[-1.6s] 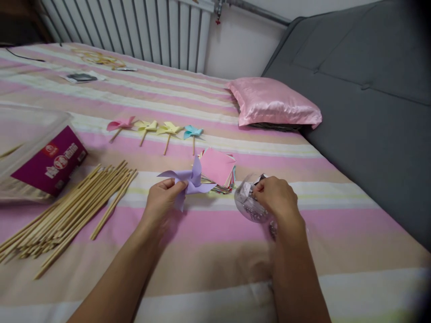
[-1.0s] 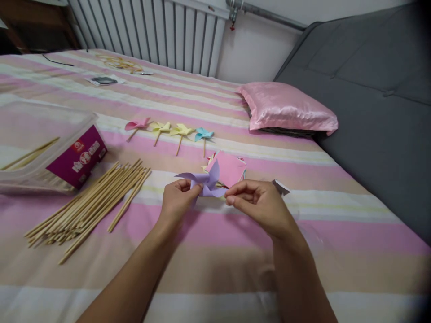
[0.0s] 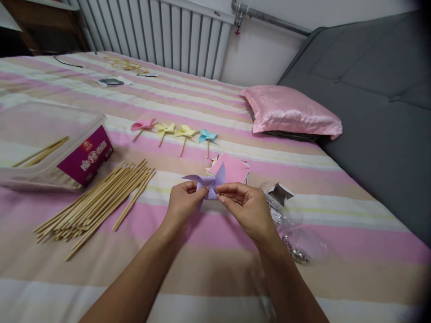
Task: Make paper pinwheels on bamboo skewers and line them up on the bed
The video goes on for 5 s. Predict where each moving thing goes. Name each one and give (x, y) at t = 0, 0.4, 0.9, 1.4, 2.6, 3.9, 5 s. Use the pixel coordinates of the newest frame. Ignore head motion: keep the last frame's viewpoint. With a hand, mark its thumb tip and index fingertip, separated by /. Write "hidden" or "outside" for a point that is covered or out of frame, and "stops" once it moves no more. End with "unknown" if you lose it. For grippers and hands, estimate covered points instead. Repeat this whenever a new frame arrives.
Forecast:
left hand: (210, 189)/(209, 190) (211, 188)/(208, 191) (213, 188)/(209, 193) (215, 189)/(210, 194) (218, 191)/(206, 203) (217, 192)/(212, 196) (214, 188)/(209, 195)

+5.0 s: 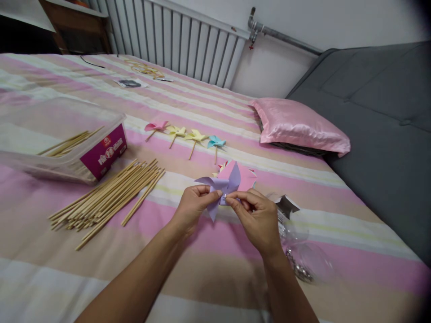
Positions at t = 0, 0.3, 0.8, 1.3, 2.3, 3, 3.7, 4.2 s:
left hand: (225, 192)/(219, 199) (228, 195)/(213, 205) (230, 197)/(219, 205) (228, 196)/(222, 203) (225, 200)/(227, 193) (226, 201)/(227, 196) (231, 200)/(228, 200) (224, 198)/(222, 200)
right hand: (230, 199)/(227, 198) (230, 199)/(227, 198) (231, 198)/(229, 200) (229, 196)/(244, 183) (228, 197)/(226, 193) stops

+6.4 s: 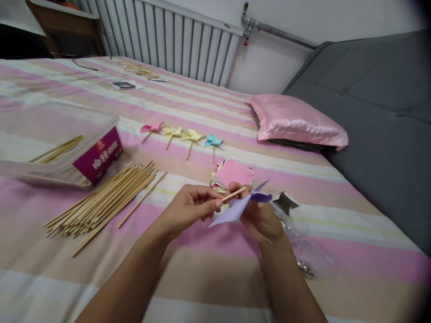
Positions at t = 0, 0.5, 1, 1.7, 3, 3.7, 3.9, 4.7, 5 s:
purple paper pinwheel: (241, 205) (241, 212) (242, 211) (242, 214) (242, 215) (243, 216) (243, 216) (247, 184) (242, 174)
short bamboo skewer: (230, 196) (234, 199) (234, 199) (235, 200) (235, 201) (236, 203) (237, 203) (228, 197) (226, 189)
left hand: (225, 204)/(226, 206) (230, 206)/(229, 201) (227, 206)/(227, 200) (227, 207)/(227, 201) (226, 206)/(227, 202) (227, 208)/(228, 205) (228, 209)/(229, 205) (229, 205)/(230, 205) (223, 195)/(228, 205)
right hand: (250, 200)/(243, 200) (241, 204)/(243, 205) (239, 206)/(240, 206) (240, 208)/(241, 208) (238, 207)/(242, 208) (239, 208)/(244, 208) (240, 207)/(245, 209) (245, 187)/(248, 185) (265, 176)/(252, 178)

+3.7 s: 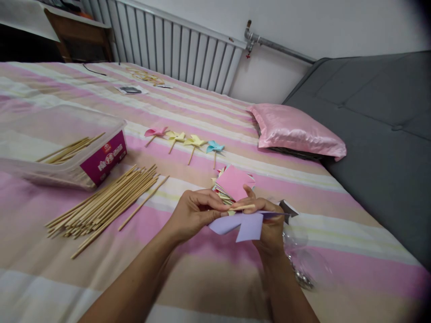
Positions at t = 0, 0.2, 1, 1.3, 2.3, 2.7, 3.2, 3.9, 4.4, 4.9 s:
purple paper pinwheel: (244, 223) (245, 222) (249, 191) (244, 181) (250, 185) (236, 171) (235, 172) (237, 174) stops
silver thumbtack: hidden hidden hidden (244, 181) (238, 174) (236, 171) (235, 172) (237, 174) stops
short bamboo skewer: (238, 209) (239, 210) (230, 203) (228, 195) (232, 198) (222, 186) (220, 188) stops
left hand: (229, 214)/(230, 211) (230, 215)/(231, 211) (230, 211)/(231, 211) (225, 200)/(229, 211) (227, 202)/(228, 213) (218, 193)/(221, 203) (217, 193)/(221, 202) (218, 195)/(220, 206) stops
right hand: (240, 214)/(245, 214) (241, 213)/(246, 215) (247, 194)/(249, 192) (266, 184)/(254, 185) (253, 188)/(250, 185) (250, 189)/(245, 186) (237, 196)/(233, 191) (259, 194)/(244, 186) (279, 194)/(277, 178) (257, 194)/(242, 183)

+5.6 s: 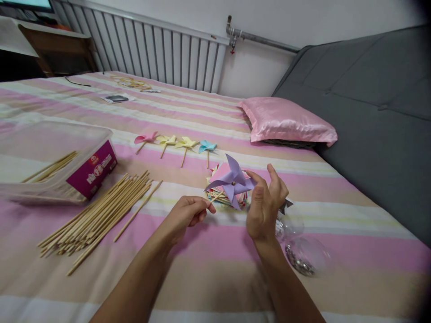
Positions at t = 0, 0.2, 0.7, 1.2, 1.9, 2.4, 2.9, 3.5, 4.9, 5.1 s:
purple paper pinwheel: (233, 182) (232, 180) (230, 179) (226, 174) (239, 185) (239, 186) (241, 187) (249, 173) (225, 159) (225, 159)
silver thumbtack: (234, 183) (233, 181) (231, 179) (226, 174) hidden hidden hidden (246, 174) (225, 159) (225, 159)
short bamboo skewer: (218, 196) (216, 195) (214, 195) (212, 191) (220, 200) (220, 201) (222, 201) (225, 190) (220, 183) (220, 183)
left hand: (211, 203)/(214, 213) (210, 202)/(214, 212) (209, 201)/(213, 211) (206, 197)/(211, 207) (213, 205)/(216, 217) (214, 206)/(217, 217) (215, 206)/(218, 219) (210, 206)/(213, 208) (222, 211)/(218, 212) (222, 211)/(218, 212)
right hand: (260, 188)/(248, 173) (260, 189)/(248, 174) (254, 187)/(246, 174) (251, 188)/(235, 186) (239, 187)/(240, 185) (238, 188)/(239, 186) (239, 188)/(240, 189) (256, 180)/(254, 174) (213, 203)/(212, 206) (213, 203)/(213, 205)

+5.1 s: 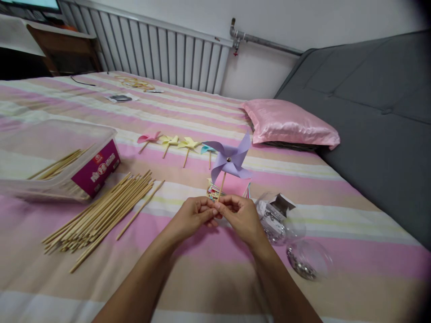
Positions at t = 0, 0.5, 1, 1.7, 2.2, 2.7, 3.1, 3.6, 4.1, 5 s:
purple paper pinwheel: (228, 160) (229, 160) (234, 159) (224, 159) (227, 160) (232, 160) (244, 157) (212, 151) (188, 146) (204, 141)
silver thumbtack: (228, 160) (229, 160) hidden hidden (226, 160) (231, 160) (243, 157) (212, 151) (188, 146) hidden
short bamboo skewer: (222, 184) (222, 184) (224, 179) (222, 177) (220, 184) (224, 184) (230, 182) (205, 175) (186, 169) (200, 155)
right hand: (216, 204)/(215, 206) (215, 204)/(214, 206) (215, 206)/(211, 206) (216, 206)/(209, 207) (215, 205)/(212, 207) (217, 203)/(215, 204) (219, 198)/(219, 201) (200, 237)/(201, 236) (203, 237)/(202, 238) (204, 234)/(204, 235)

